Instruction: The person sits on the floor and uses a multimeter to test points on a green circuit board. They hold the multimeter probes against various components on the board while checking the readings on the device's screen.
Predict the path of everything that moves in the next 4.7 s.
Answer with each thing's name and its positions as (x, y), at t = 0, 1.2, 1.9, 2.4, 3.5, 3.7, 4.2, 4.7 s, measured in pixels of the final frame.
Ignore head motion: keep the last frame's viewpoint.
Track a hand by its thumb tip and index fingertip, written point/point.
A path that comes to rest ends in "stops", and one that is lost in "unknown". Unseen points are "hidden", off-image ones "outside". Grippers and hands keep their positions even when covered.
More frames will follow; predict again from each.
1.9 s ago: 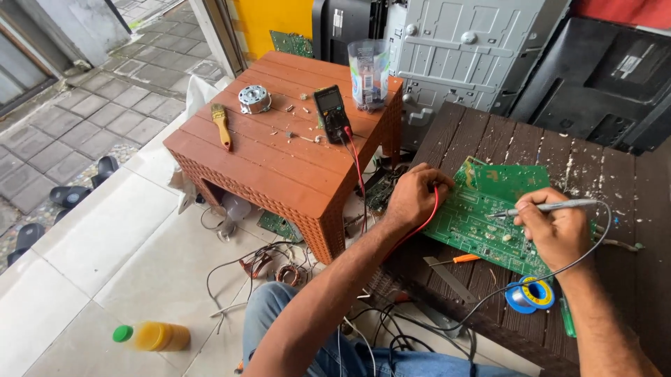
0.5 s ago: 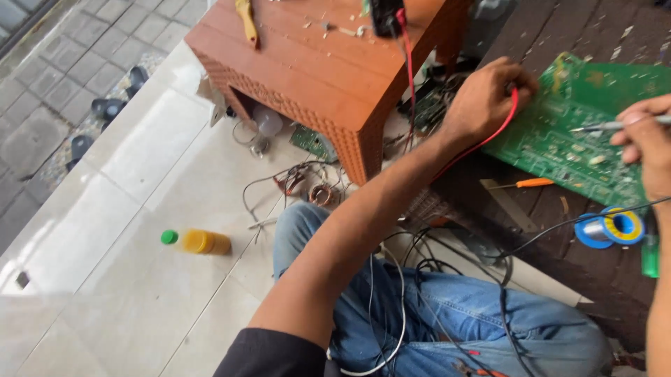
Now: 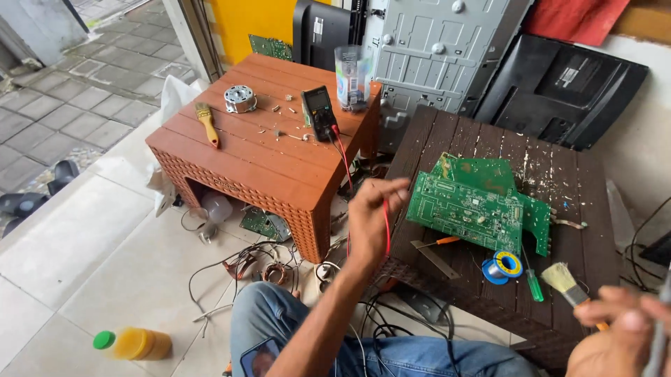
grey multimeter probe: (661, 330) (450, 359) (446, 353) (440, 350) (471, 230) (463, 227) (471, 234) (471, 233)
red multimeter test lead: (387, 225) (411, 344) (402, 336) (395, 333) (393, 230) (395, 231) stops
left hand: (402, 195)/(406, 184) (434, 333)/(437, 328) (431, 333)/(421, 329) (427, 328)/(410, 328) (412, 208)/(402, 214) (412, 212)/(403, 214) (419, 220)/(412, 218) (416, 222)/(410, 220)
right hand: (644, 319)/(648, 299) (432, 341)/(435, 341) (423, 339)/(428, 335) (427, 337)/(421, 338) (450, 221)/(450, 210) (440, 218)/(443, 208) (449, 215)/(442, 219) (448, 214)/(442, 220)

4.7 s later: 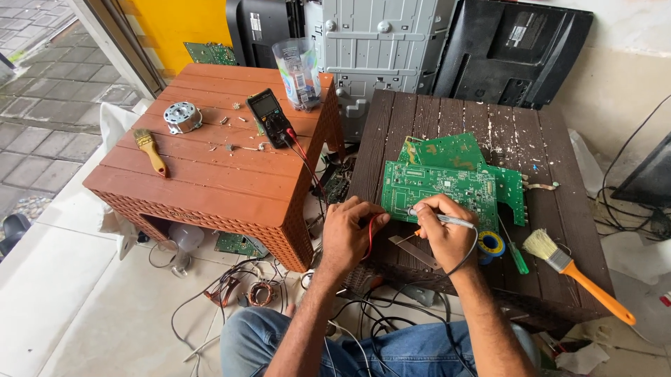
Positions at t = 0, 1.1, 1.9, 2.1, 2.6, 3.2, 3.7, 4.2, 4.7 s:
red multimeter test lead: (370, 237) (372, 236) (376, 242) (376, 242) (376, 241) (366, 222) (365, 188) stops
left hand: (390, 218)/(384, 216) (390, 220)/(383, 217) (389, 222)/(382, 219) (389, 220)/(381, 220) (390, 222)/(381, 222) (387, 205)/(382, 208) (391, 153)/(385, 161) (389, 162)/(382, 168) (396, 161)/(385, 169)

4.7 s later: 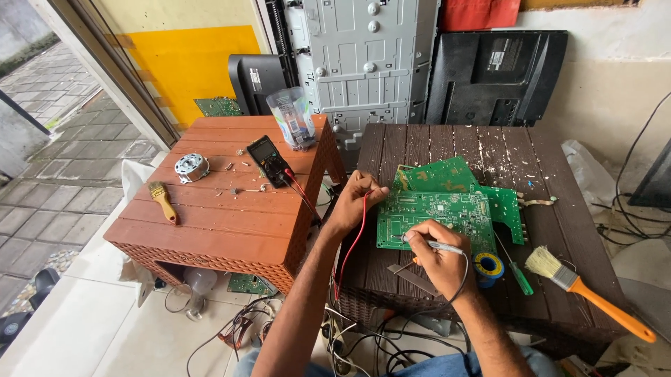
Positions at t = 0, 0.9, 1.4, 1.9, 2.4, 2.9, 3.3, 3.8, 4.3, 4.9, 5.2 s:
grey multimeter probe: (436, 245) (436, 245) (435, 245) (435, 246) (435, 245) (436, 246) (435, 246) (436, 247) (448, 242) (450, 169) (441, 163)
red multimeter test lead: (362, 222) (369, 222) (371, 221) (372, 221) (371, 222) (367, 223) (369, 222) (375, 222) (347, 220) (386, 222) (386, 214)
left hand: (388, 191)/(378, 200) (389, 195)/(378, 199) (390, 196)/(379, 200) (389, 197)/(378, 200) (389, 197)/(379, 199) (390, 195)/(380, 200) (389, 198)/(380, 201) (389, 200)/(381, 201) (365, 188)/(358, 201) (407, 184)/(407, 208) (405, 174)/(404, 199)
right hand: (412, 232)/(408, 240) (411, 230)/(407, 238) (411, 231)/(406, 238) (411, 231)/(405, 240) (411, 231)/(407, 240) (412, 232)/(407, 239) (411, 233)/(408, 237) (410, 235)/(406, 239) (422, 227)/(418, 218) (417, 174)/(420, 147) (420, 173)/(418, 152)

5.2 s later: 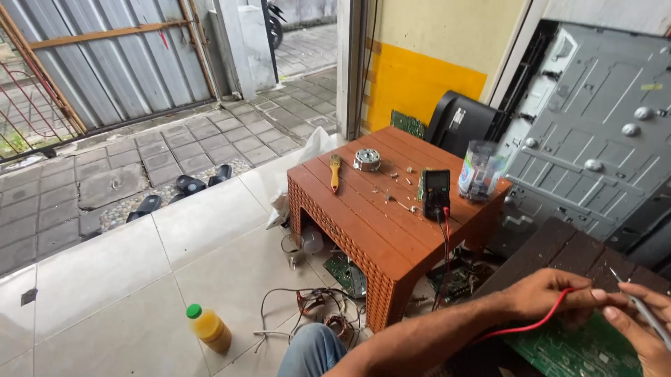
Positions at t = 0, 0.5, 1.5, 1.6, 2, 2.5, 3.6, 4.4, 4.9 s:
grey multimeter probe: (647, 313) (632, 338) outside outside outside outside outside stops
red multimeter test lead: (547, 315) (562, 319) (538, 304) (542, 307) (549, 303) (550, 312) (561, 327) (557, 324) (554, 321)
green circuit board with white markings: (577, 346) (577, 346) (577, 346) (577, 346) (577, 346) (577, 346) outside outside outside
left hand: (604, 295)/(582, 316) (625, 316)/(617, 310) (591, 286)/(577, 290) (592, 292)/(578, 294) (596, 291)/(577, 292) (600, 301)/(582, 305) (610, 317)/(593, 318) (607, 311)/(591, 315) (596, 302)/(575, 302)
right hand: (606, 305)/(619, 282) (612, 316)/(628, 300) outside outside outside outside outside outside outside

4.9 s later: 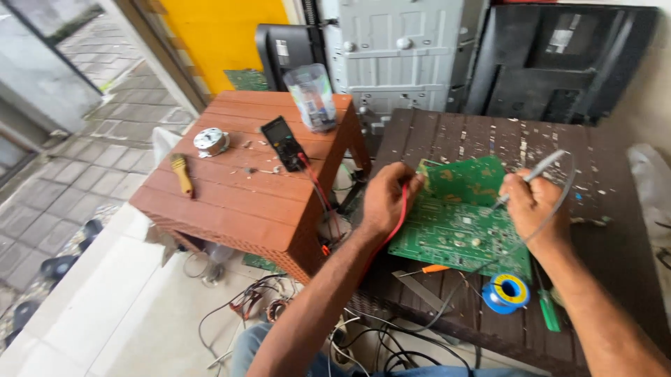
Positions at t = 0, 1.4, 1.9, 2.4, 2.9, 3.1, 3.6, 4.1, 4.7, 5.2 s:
red multimeter test lead: (403, 213) (435, 225) (440, 230) (443, 231) (444, 231) (446, 229) (440, 228) (433, 225) (379, 248) (388, 248)
left hand: (422, 178)/(411, 186) (473, 210)/(470, 203) (475, 218)/(471, 211) (473, 221)/(471, 213) (470, 220)/(469, 212) (469, 220)/(468, 212) (470, 216)/(466, 208) (467, 202)/(464, 197) (412, 232)/(408, 226) (418, 233)/(413, 226)

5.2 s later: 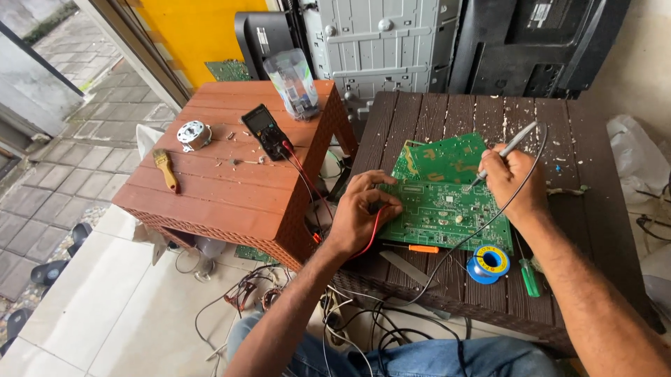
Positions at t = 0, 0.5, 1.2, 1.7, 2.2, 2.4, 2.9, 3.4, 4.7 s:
grey multimeter probe: (505, 152) (504, 151) (503, 153) (504, 152) (495, 166) (474, 178) (468, 179) (467, 180) (472, 177)
red multimeter test lead: (374, 228) (374, 229) (376, 236) (376, 238) (378, 238) (379, 237) (380, 236) (378, 238) (338, 221)
left hand: (403, 211)/(398, 205) (403, 209)/(399, 205) (407, 219)/(402, 215) (401, 223)/(399, 219) (405, 222)/(402, 216) (405, 222)/(403, 216) (406, 222)/(402, 216) (403, 220)/(400, 217) (362, 196)/(362, 194)
right hand: (486, 156)/(481, 171) (487, 154)/(480, 169) (487, 155)/(480, 171) (489, 154)/(483, 174) (475, 166)/(470, 185) (454, 184)/(456, 202) (448, 185)/(453, 205) (449, 188)/(452, 206) (455, 184)/(452, 204)

